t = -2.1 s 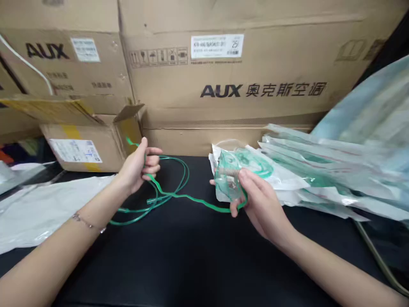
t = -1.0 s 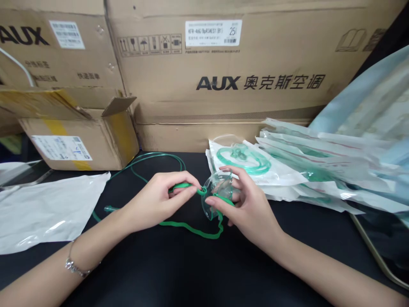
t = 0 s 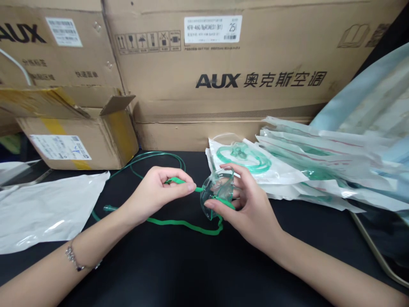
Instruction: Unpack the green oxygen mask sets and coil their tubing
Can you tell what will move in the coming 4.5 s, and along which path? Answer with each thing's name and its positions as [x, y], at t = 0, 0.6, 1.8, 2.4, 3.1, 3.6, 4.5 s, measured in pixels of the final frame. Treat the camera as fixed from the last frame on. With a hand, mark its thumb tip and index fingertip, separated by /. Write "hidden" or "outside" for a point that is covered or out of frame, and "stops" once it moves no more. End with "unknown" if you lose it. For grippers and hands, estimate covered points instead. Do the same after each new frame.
clear green oxygen mask with elastic strap: [217, 194] [216, 193] [214, 200] [214, 205] [215, 205] [214, 195] [181, 161]
left hand: [197, 185]/[190, 193] [197, 184]/[189, 193] [196, 182]/[203, 191] [199, 193]/[197, 197] [180, 176]/[179, 179] [189, 184]/[189, 184] [179, 161]/[175, 165]
right hand: [206, 201]/[219, 169] [204, 203]/[218, 169] [202, 213]/[213, 175] [208, 218]/[209, 183] [209, 214]/[211, 183] [207, 204]/[209, 164] [214, 221]/[201, 218]

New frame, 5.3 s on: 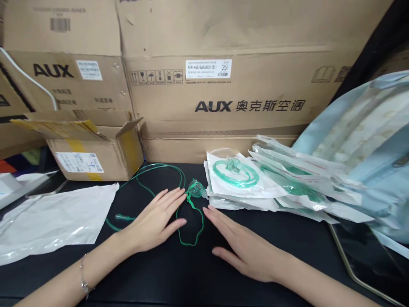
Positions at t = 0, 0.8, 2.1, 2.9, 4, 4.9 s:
clear green oxygen mask with elastic strap: [197, 189] [197, 189] [197, 189] [197, 189] [168, 159] [174, 181]
green oxygen tubing: [152, 188] [152, 188] [159, 178] [178, 169] [176, 200] [155, 191]
left hand: [183, 217]/[190, 195] [184, 231]/[191, 207] [161, 178]/[160, 183] [156, 197]/[156, 196] [179, 169]/[176, 155] [176, 188]/[179, 179]
right hand: [213, 246]/[202, 212] [214, 253]/[202, 223] [207, 209]/[196, 205] [203, 144]/[194, 142] [204, 158]/[201, 168] [192, 177]/[197, 187]

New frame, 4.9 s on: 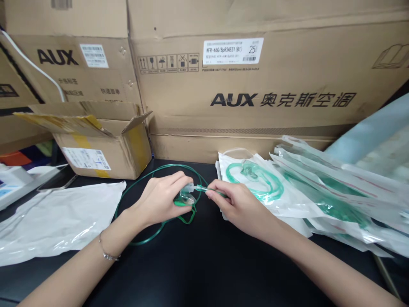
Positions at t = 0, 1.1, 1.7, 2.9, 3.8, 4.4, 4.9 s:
clear green oxygen mask with elastic strap: [185, 193] [189, 199] [185, 196] [181, 180] [183, 195] [201, 213] [204, 214]
green oxygen tubing: [163, 203] [164, 195] [161, 200] [161, 216] [165, 214] [172, 228] [176, 233]
left hand: [186, 198]/[190, 188] [189, 205]/[189, 199] [194, 216]/[194, 189] [179, 183]/[180, 171] [177, 192]/[183, 177] [191, 202]/[197, 189] [196, 203]/[196, 202]
right hand: [207, 190]/[212, 202] [205, 199]/[213, 210] [205, 195]/[210, 208] [210, 191]/[210, 198] [206, 204]/[210, 218] [197, 204]/[205, 202] [201, 196]/[201, 208]

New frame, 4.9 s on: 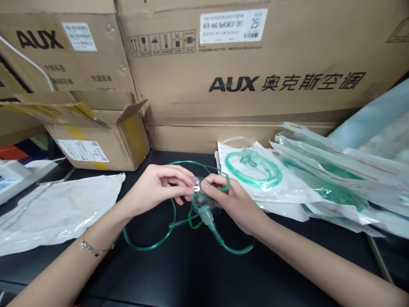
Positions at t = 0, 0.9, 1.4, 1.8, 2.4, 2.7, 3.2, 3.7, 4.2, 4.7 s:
clear green oxygen mask with elastic strap: [202, 199] [200, 199] [202, 204] [200, 210] [196, 207] [197, 211] [201, 206] [201, 207] [202, 197] [203, 201]
left hand: [195, 190]/[195, 189] [201, 191]/[194, 192] [199, 194]/[188, 181] [199, 197]/[189, 185] [189, 194]/[185, 182] [196, 201]/[188, 189] [196, 195]/[182, 181] [196, 195]/[181, 186] [197, 187]/[194, 177] [199, 193]/[197, 183]
right hand: [200, 183]/[200, 195] [200, 188]/[199, 199] [200, 194]/[198, 204] [199, 198]/[198, 206] [195, 192]/[189, 203] [192, 197]/[191, 208] [197, 195]/[197, 204] [196, 195]/[198, 204] [200, 189]/[198, 195] [201, 191]/[202, 197]

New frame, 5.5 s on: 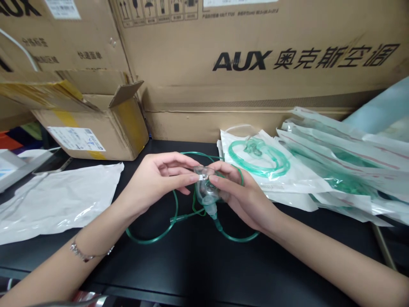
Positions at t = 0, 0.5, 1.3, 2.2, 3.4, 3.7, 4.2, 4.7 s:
clear green oxygen mask with elastic strap: [206, 188] [206, 184] [205, 188] [205, 190] [186, 160] [170, 140] [144, 119] [158, 144]
green oxygen tubing: [176, 212] [176, 212] [176, 212] [176, 212] [178, 211] [173, 211] [181, 203] [183, 223]
left hand: [200, 177]/[198, 167] [204, 180]/[200, 164] [202, 181]/[197, 171] [202, 184]/[199, 179] [186, 156]/[188, 147] [169, 130]/[171, 125] [138, 108]/[140, 105] [159, 128]/[167, 136]
right hand: [209, 176]/[209, 176] [209, 176]/[209, 177] [204, 182]/[204, 186] [202, 187]/[205, 188] [227, 151]/[220, 146] [206, 235]/[202, 155] [207, 252]/[188, 225] [204, 228]/[201, 226]

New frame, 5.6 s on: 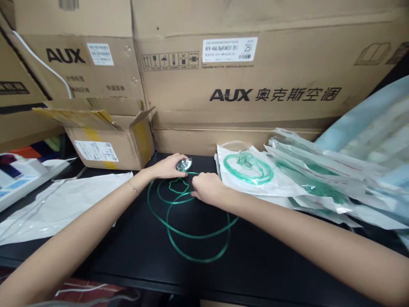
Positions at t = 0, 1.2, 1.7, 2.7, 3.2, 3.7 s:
clear green oxygen mask with elastic strap: [183, 165] [178, 172] [182, 166] stops
green oxygen tubing: [192, 215] [184, 197] [173, 218] [190, 204] [192, 197] [197, 194]
left hand: [187, 175]/[189, 161] [132, 158]/[135, 160] [183, 159]/[182, 161] [182, 255]/[192, 247] [196, 230]/[201, 229] [192, 226]/[197, 198]
right hand: [195, 195]/[194, 190] [204, 193]/[202, 190] [200, 223]/[196, 210] [197, 228]/[194, 222] [207, 226]/[203, 229] [220, 244]/[209, 238]

